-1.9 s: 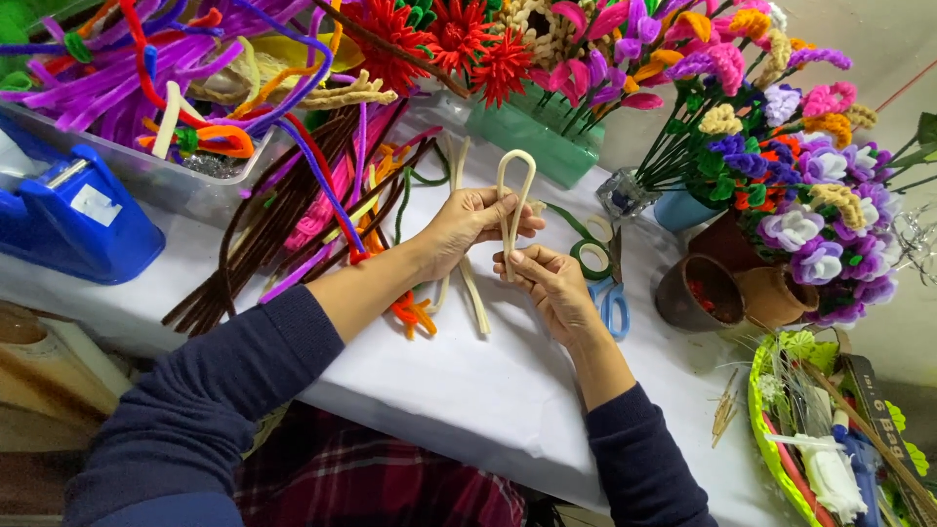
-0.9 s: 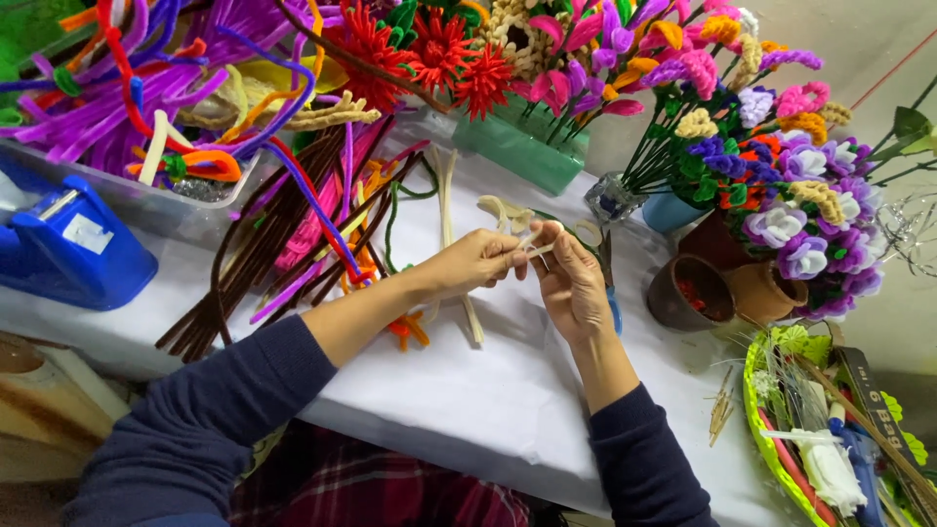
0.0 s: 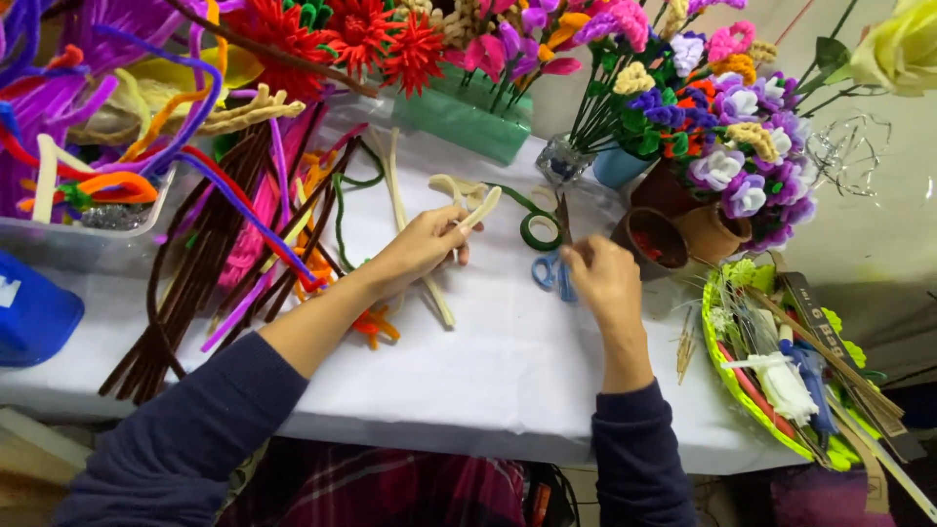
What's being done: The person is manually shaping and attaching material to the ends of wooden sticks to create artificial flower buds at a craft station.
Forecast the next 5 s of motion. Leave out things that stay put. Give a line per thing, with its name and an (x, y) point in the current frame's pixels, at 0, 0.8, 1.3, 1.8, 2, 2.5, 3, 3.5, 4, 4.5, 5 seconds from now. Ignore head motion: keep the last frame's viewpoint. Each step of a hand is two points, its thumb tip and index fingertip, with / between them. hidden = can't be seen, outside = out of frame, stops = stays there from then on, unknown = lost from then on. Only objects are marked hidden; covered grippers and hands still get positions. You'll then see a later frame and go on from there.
blue-handled scissors: (562, 255) (595, 303) (500, 324) (526, 307) (533, 302) (533, 311) (569, 321) (598, 323) (619, 311) stops
cream pipe cleaner: (477, 214) (470, 211) (484, 228) (502, 262) (506, 265) (499, 260) (491, 213) (473, 236) (487, 237) (505, 228) (483, 248)
short cream pipe cleaner piece: hidden hidden hidden hidden hidden hidden hidden (473, 212) (481, 211) (505, 262) (505, 262)
left hand: (469, 229)/(480, 229) (467, 230)/(474, 218) (475, 240)/(479, 237) (493, 267)/(491, 274) (493, 272)/(490, 277) (485, 260)/(484, 266) (478, 223)/(480, 225) (469, 236)/(478, 218) (475, 241)/(479, 219) (487, 252)/(492, 243) (487, 236)/(496, 242)
right hand: (563, 251)/(576, 254) (596, 327)/(603, 301) (585, 353)/(486, 337) (609, 334)/(502, 316) (590, 330)/(507, 319) (581, 334)/(510, 321) (575, 348)/(552, 318) (600, 351)/(605, 328) (484, 223)/(484, 225) (503, 226)/(505, 197) (509, 232)/(480, 228)

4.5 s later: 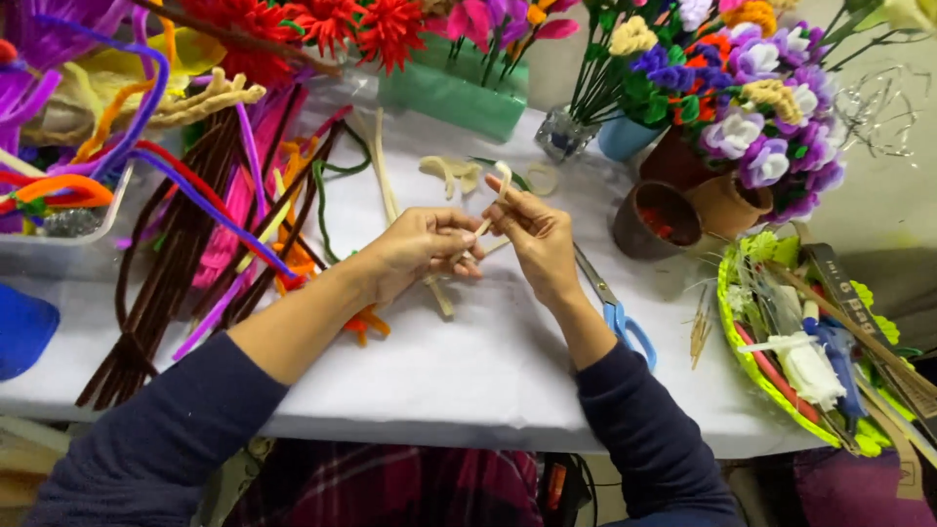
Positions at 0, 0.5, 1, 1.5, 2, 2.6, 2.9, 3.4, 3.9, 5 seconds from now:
cream pipe cleaner: (490, 214) (464, 238) (479, 224) (489, 263) (484, 276) (519, 290) stops
short cream pipe cleaner piece: (495, 247) (495, 247) (495, 247) hidden hidden (476, 259) (457, 246) (446, 254) (468, 232) (454, 231)
left hand: (476, 239)/(483, 229) (474, 223)/(486, 228) (477, 228)/(485, 225) (486, 268)/(494, 270) (484, 281)/(492, 283) (467, 276)/(452, 259) (465, 254)/(462, 250) (472, 245)/(475, 242) (477, 235)/(471, 239) (467, 225)/(468, 226)
right hand: (492, 210)/(493, 178) (499, 217)/(467, 214) (510, 208)/(490, 185) (509, 248)/(497, 246) (504, 261)/(500, 259) (508, 239)/(514, 235) (473, 243)/(468, 244) (478, 231)/(474, 227) (479, 220)/(478, 215) (518, 238)/(532, 238)

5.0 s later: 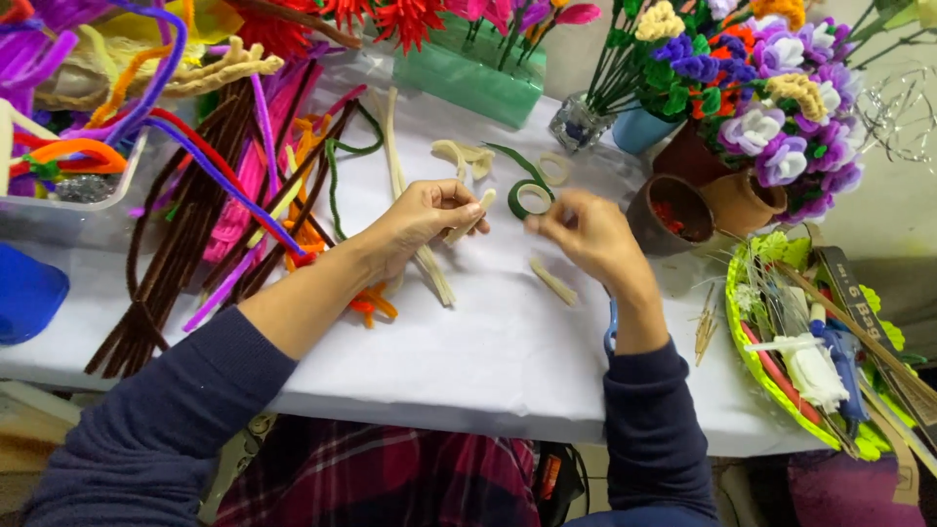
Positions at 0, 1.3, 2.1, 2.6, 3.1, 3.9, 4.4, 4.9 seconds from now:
cream pipe cleaner: (553, 281) (517, 208) (502, 203) (496, 210) (482, 212) (471, 222) (471, 209) (488, 212)
left hand: (483, 211)/(483, 212) (478, 212)/(480, 210) (477, 216)/(479, 215) (475, 210)/(479, 212) (475, 209)/(478, 207) (475, 200)/(478, 202) (470, 197)/(472, 192) (485, 221)/(485, 209)
right hand: (533, 227)/(547, 228) (523, 197)/(538, 195) (520, 199)/(533, 193) (505, 208)/(517, 203) (497, 214)/(506, 206) (487, 222)/(487, 224) (487, 223)/(482, 228) (497, 212)/(493, 218)

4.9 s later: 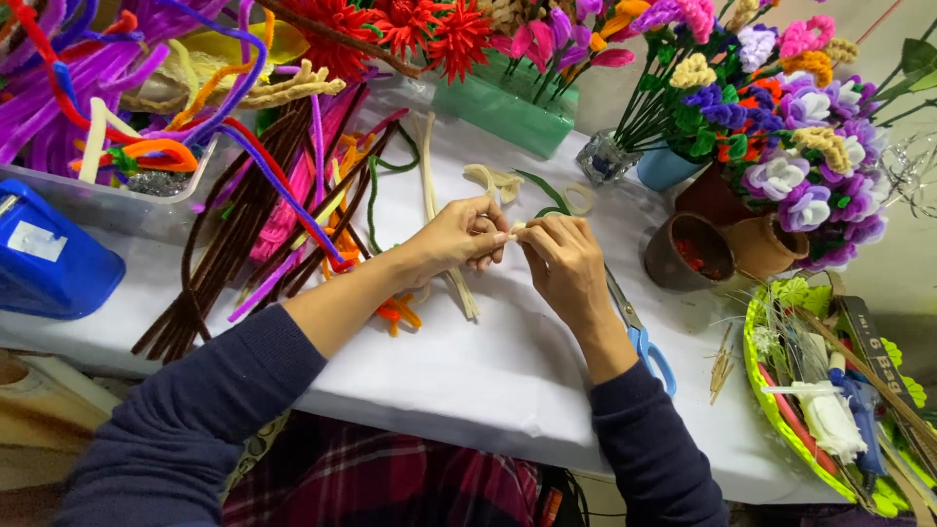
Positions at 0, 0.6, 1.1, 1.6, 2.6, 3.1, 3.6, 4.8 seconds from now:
cream pipe cleaner: (517, 231) (520, 224) (541, 213) (535, 215) (511, 228) (528, 234) (532, 212) (528, 219)
short cream pipe cleaner piece: (492, 246) (499, 259) (550, 208) (549, 217) (498, 243) (560, 210) hidden (502, 198)
left hand: (509, 240)/(509, 230) (517, 234)/(519, 235) (518, 234)/(520, 231) (511, 221)/(512, 232) (510, 225)/(505, 234) (513, 230)/(517, 231) (518, 249)/(520, 251) (509, 235)/(511, 235)
right hand: (521, 233)/(517, 238) (530, 223)/(521, 222) (524, 220)/(515, 211) (515, 226)/(523, 230) (511, 232)/(502, 224) (537, 226)/(511, 223) (524, 224)/(529, 214) (521, 225)/(513, 228)

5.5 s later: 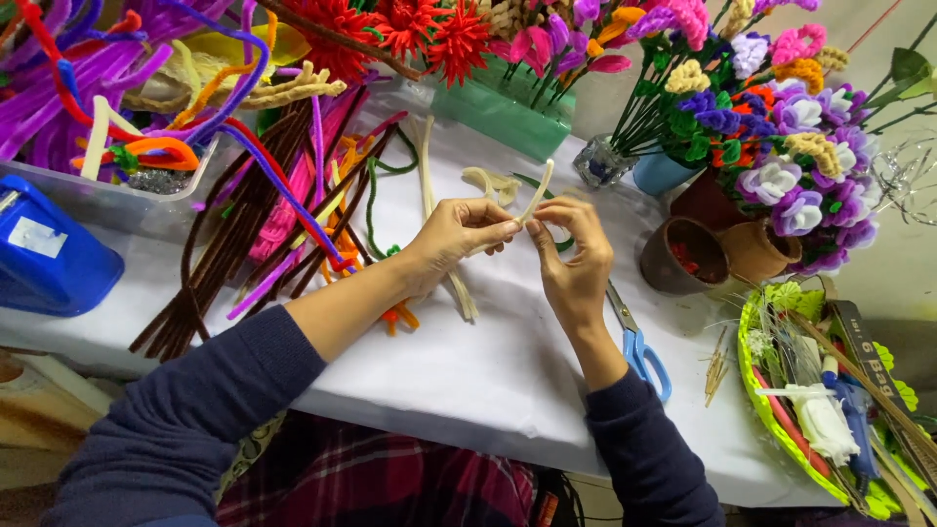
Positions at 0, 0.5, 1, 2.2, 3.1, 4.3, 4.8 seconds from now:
cream pipe cleaner: (533, 202) (515, 206) (501, 203) (504, 208) (499, 223) (503, 241) (496, 229)
left hand: (518, 229)/(519, 223) (518, 236)/(518, 226) (510, 227)/(503, 216) (512, 222)/(509, 216) (500, 231)/(500, 231) (506, 223)/(507, 216) (507, 212)/(506, 209)
right hand: (528, 218)/(536, 216) (517, 222)/(514, 221) (510, 232)/(510, 205) (513, 226)/(509, 222) (504, 231)/(508, 228) (507, 228)/(501, 210) (506, 227)/(499, 204)

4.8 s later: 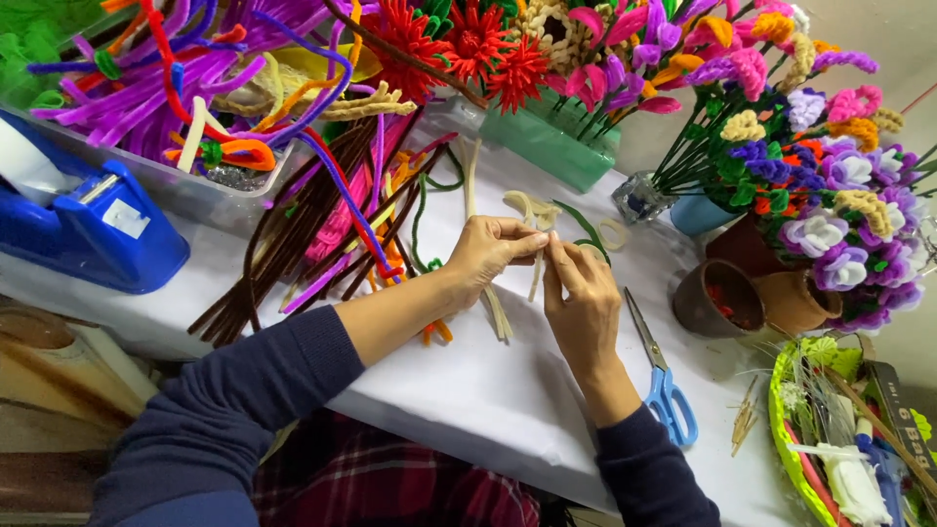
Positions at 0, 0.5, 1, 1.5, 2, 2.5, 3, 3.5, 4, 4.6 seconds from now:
cream pipe cleaner: (540, 255) (533, 247) (537, 260) (544, 267) (555, 264) (556, 261) (561, 263) (567, 266) (569, 259) (572, 272)
left hand: (552, 239)/(550, 236) (539, 227)/(542, 229) (551, 251)/(547, 251) (552, 248)/(540, 274) (562, 255)/(557, 289) (564, 273)/(543, 291) (556, 273)/(534, 293) (570, 275)/(547, 297) (578, 261)/(557, 291) (574, 277)/(542, 298)
right hand: (550, 254)/(547, 231) (534, 260)/(531, 263) (546, 259)/(548, 249) (553, 256)/(553, 253) (563, 251)/(558, 254) (564, 257)/(562, 262) (576, 255)/(568, 264) (585, 255)/(572, 267) (588, 254)/(566, 247) (581, 263)/(564, 257)

